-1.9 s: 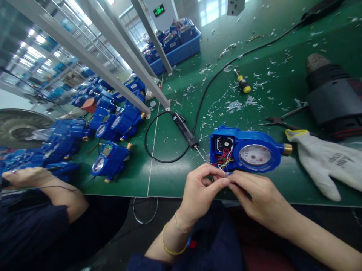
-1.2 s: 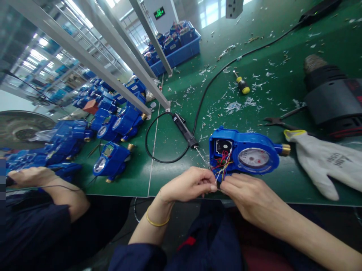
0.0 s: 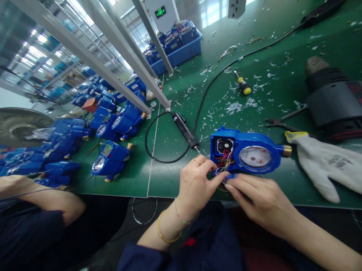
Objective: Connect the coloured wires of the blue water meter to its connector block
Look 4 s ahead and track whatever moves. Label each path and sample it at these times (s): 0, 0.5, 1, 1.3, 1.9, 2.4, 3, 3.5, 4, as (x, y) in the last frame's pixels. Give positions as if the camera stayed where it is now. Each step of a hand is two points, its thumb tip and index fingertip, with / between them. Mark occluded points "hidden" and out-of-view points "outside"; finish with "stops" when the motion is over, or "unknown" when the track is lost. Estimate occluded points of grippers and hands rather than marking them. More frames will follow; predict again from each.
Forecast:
bunch of coloured wires: (225, 166) (222, 168) (220, 164) (218, 164) (218, 166) (217, 166) (218, 166) (216, 166) (220, 163)
left hand: (226, 172)/(216, 172) (218, 169)/(223, 171) (223, 164)/(217, 167) (217, 162)/(219, 162) (221, 160)/(221, 162) (223, 161)/(221, 162) (224, 159)/(221, 162) (223, 159)/(223, 160) (217, 157)/(215, 161)
right hand: (233, 187)/(230, 186) (232, 169)/(227, 162) (225, 161)/(222, 164) (225, 157)/(224, 166) (227, 156)/(227, 161) (227, 156)/(226, 162) (226, 156)/(224, 163) (224, 156)/(223, 162) unknown

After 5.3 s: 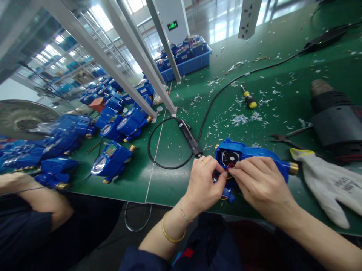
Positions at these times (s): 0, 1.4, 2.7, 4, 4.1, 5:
left hand: (225, 173)/(222, 176) (234, 174)/(230, 176) (236, 173)/(230, 178) (234, 173)/(233, 181) (234, 173)/(234, 180) (233, 175)/(231, 178)
right hand: (234, 175)/(231, 173) (237, 171)/(232, 169) (237, 172)/(233, 170) (237, 172)/(235, 171) (237, 172)/(236, 171) (233, 173)/(234, 179)

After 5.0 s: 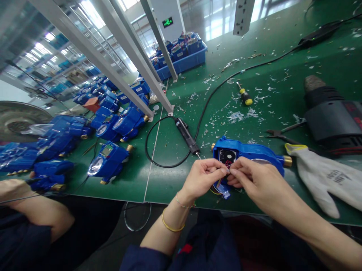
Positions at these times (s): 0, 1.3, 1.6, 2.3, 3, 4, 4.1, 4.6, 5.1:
blue water meter: (248, 156) (248, 156) (248, 156) (248, 156) (248, 156) (248, 156) (248, 156) (242, 167) (241, 154)
blue plastic connector block: (223, 190) (223, 190) (223, 190) (223, 190) (223, 190) (223, 190) (223, 190) (223, 190) (201, 191)
left hand: (229, 171)/(228, 174) (170, 157)/(177, 164) (168, 160)/(175, 166) (226, 182)/(224, 179) (218, 167)/(222, 166) (184, 168)/(183, 176) (179, 174)/(182, 185) (244, 212)/(206, 172) (201, 180)/(199, 170)
right hand: (230, 170)/(230, 176) (274, 172)/(270, 154) (320, 148)/(322, 130) (313, 157)/(305, 139) (359, 144)/(326, 132) (270, 152)/(265, 127) (250, 158)/(246, 129) (236, 160)/(233, 139) (233, 143)/(244, 127)

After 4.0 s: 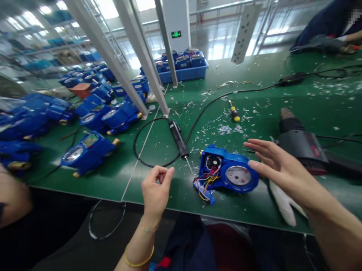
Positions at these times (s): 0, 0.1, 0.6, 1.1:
blue water meter: (229, 169) (229, 169) (226, 173) (226, 162)
blue plastic connector block: (206, 193) (206, 193) (206, 193) (194, 187)
left hand: (172, 170)/(169, 177) (166, 174)/(167, 186) (222, 216)/(192, 176) (187, 183)/(185, 174)
right hand: (249, 162)/(248, 142) (233, 166)/(232, 141) (221, 168)/(220, 148) (220, 151)/(231, 139)

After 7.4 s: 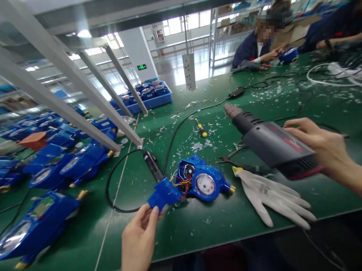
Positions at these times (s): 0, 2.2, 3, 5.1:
blue plastic connector block: (165, 196) (183, 220) (182, 220) (181, 218)
grey and black heat gun: (276, 146) (250, 145) stops
dark metal cutting pliers: (229, 159) (203, 213) (204, 213) (199, 212)
left hand: (161, 207)/(156, 205) (189, 229)/(199, 247) (188, 231)/(196, 247) (187, 229)/(198, 245)
right hand: (284, 141)/(280, 131) (228, 223)/(201, 192) (227, 225)/(201, 196) (230, 220)/(198, 192)

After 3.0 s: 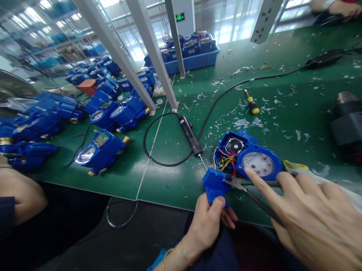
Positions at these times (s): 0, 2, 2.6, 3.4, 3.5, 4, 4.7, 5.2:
blue plastic connector block: (217, 184) (217, 182) (216, 182) (214, 176) stops
dark metal cutting pliers: (247, 187) (247, 184) (247, 185) (245, 181) (243, 181) (244, 180) (244, 181) (250, 174)
left hand: (225, 196)/(229, 211) (227, 194)/(234, 210) (224, 193)/(232, 210) (220, 187)/(227, 202) stops
right hand: (275, 206)/(249, 170) (285, 204)/(255, 165) (273, 206)/(251, 170) (266, 202)/(253, 167) (267, 200)/(254, 166) (264, 199)/(253, 162) (274, 196)/(251, 169) (264, 191)/(258, 161)

